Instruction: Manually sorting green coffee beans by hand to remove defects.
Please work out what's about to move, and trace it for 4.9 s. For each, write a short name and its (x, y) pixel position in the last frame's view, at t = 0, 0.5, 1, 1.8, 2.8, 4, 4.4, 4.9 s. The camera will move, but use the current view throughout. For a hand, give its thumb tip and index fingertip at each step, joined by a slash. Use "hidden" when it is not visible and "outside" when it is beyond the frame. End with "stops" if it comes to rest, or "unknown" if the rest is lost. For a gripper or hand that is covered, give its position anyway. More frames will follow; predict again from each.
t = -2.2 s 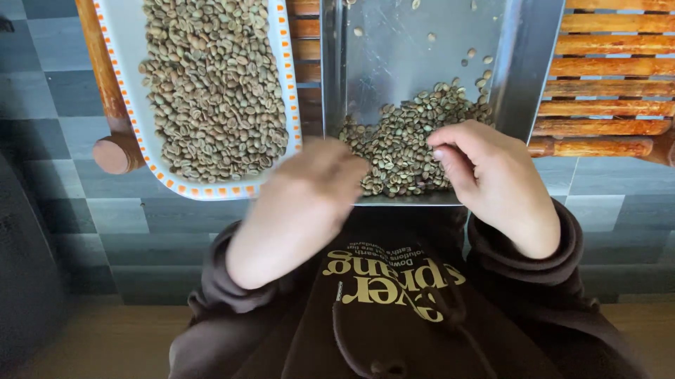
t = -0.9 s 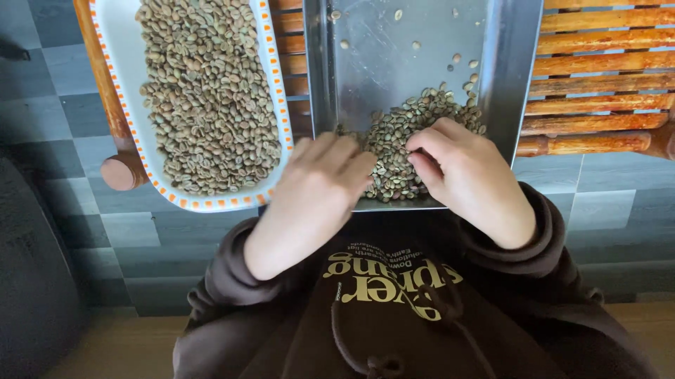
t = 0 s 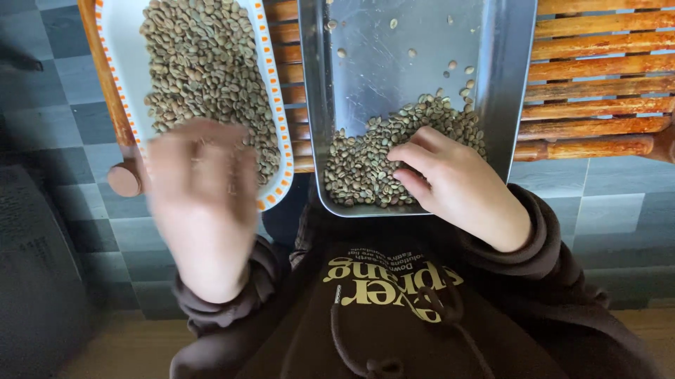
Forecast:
left hand: (253, 157)/(253, 137) (366, 182)/(362, 179) (289, 162)/(295, 155) (367, 193)/(369, 189) (349, 198)/(365, 188) (320, 142)/(378, 130) (181, 149)/(209, 106) (387, 172)/(392, 154)
right hand: (400, 173)/(394, 160) (452, 157)/(452, 152) (416, 179)/(408, 165) (419, 176)/(417, 169) (408, 173)/(403, 164) (466, 147)/(450, 98) (415, 172)/(386, 161) (451, 160)/(443, 145)

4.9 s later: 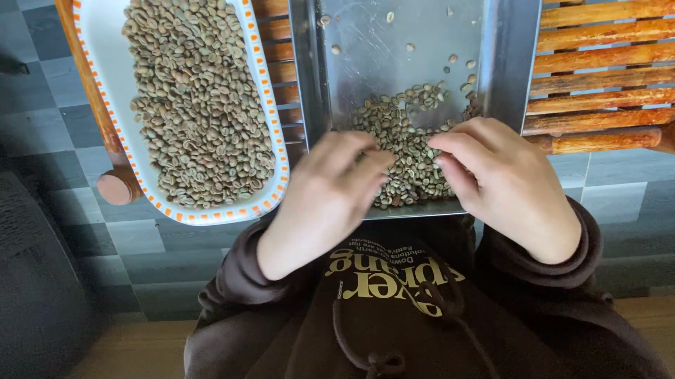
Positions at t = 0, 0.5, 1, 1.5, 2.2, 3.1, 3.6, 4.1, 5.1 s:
left hand: (381, 172)/(385, 154) (386, 178)/(393, 166) (362, 174)/(381, 158) (375, 174)/(394, 157) (395, 169)/(402, 163) (407, 165)/(425, 150) (391, 161)/(400, 156) (367, 159)/(365, 157) (365, 153)/(361, 151)
right hand: (447, 157)/(438, 143) (424, 176)/(422, 163) (452, 166)/(444, 157) (428, 174)/(428, 168) (446, 170)/(444, 161) (458, 174)/(461, 163) (484, 151)/(476, 141) (428, 157)/(423, 149) (410, 153)/(413, 151)

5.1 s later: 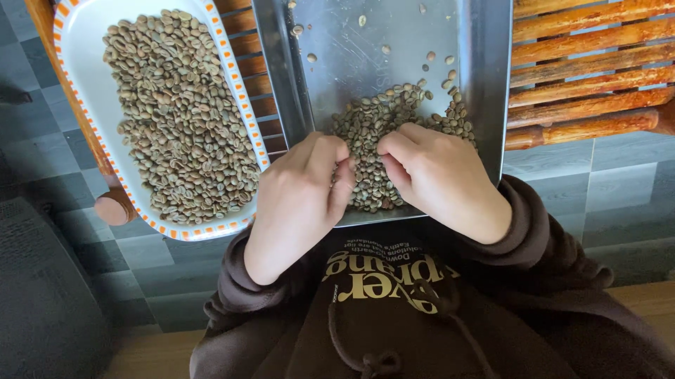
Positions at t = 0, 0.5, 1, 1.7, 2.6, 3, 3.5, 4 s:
left hand: (344, 162)/(339, 161) (365, 160)/(368, 156) (372, 158)/(375, 154) (362, 151)/(363, 147) (366, 142)/(368, 138) (355, 157)/(357, 146) (356, 169)/(352, 155) (329, 140)/(363, 114)
right hand: (394, 157)/(395, 156) (465, 157)/(456, 147) (413, 152)/(411, 142) (398, 173)/(393, 162) (423, 144)/(416, 140) (392, 143)/(387, 135) (389, 148)/(383, 141) (407, 124)/(407, 120)

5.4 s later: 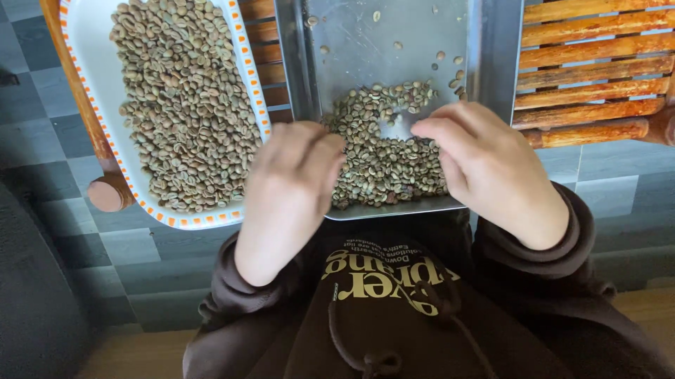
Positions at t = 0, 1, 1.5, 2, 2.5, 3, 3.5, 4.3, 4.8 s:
left hand: (337, 151)/(337, 137) (307, 159)/(320, 148) (340, 175)/(356, 153) (390, 175)/(391, 169) (350, 137)/(346, 137) (333, 148)/(328, 142) (363, 159)/(361, 154) (360, 162)/(361, 160) (324, 152)/(338, 139)
right hand: (443, 142)/(419, 128) (375, 197)/(370, 182) (416, 165)/(401, 149) (488, 130)/(475, 119) (472, 145)/(455, 116) (437, 139)/(411, 108) (394, 161)/(389, 146) (410, 154)/(402, 140) (391, 165)/(387, 158)

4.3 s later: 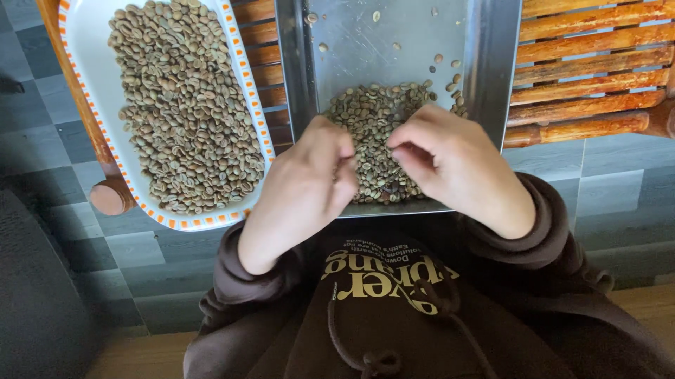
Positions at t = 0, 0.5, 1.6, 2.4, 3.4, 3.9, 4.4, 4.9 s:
left hand: (355, 163)/(356, 161) (319, 153)/(332, 141) (349, 162)/(349, 154) (338, 136)/(387, 133) (328, 164)/(331, 148) (343, 170)/(346, 165) (304, 164)/(327, 139) (345, 175)/(347, 169)
right hand: (406, 155)/(397, 141) (387, 165)/(383, 158) (394, 152)/(390, 147) (398, 169)/(373, 160) (443, 163)/(409, 124) (459, 143)/(440, 117) (425, 145)/(396, 115) (387, 176)/(383, 174)

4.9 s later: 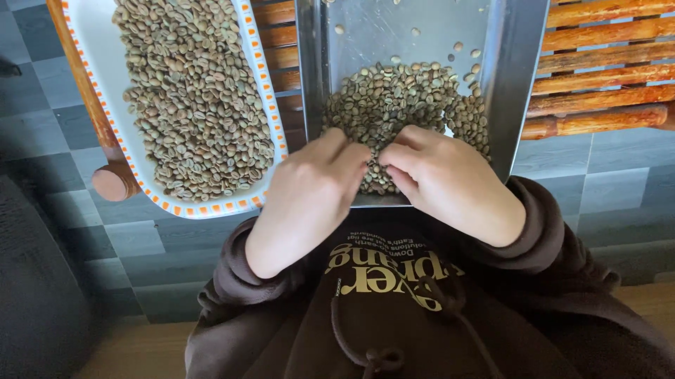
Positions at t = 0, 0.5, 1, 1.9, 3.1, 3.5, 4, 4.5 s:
left hand: (355, 165)/(358, 159) (369, 166)/(373, 162) (359, 153)/(362, 146) (339, 160)/(344, 155) (373, 149)/(377, 143) (388, 146)/(391, 146) (381, 147)/(383, 138) (361, 170)/(367, 169)
right hand: (396, 168)/(393, 166) (439, 148)/(429, 146) (395, 192)/(386, 182) (390, 183)/(386, 181) (426, 141)/(426, 136) (437, 145)/(435, 139) (416, 163)/(412, 151) (418, 161)/(414, 152)

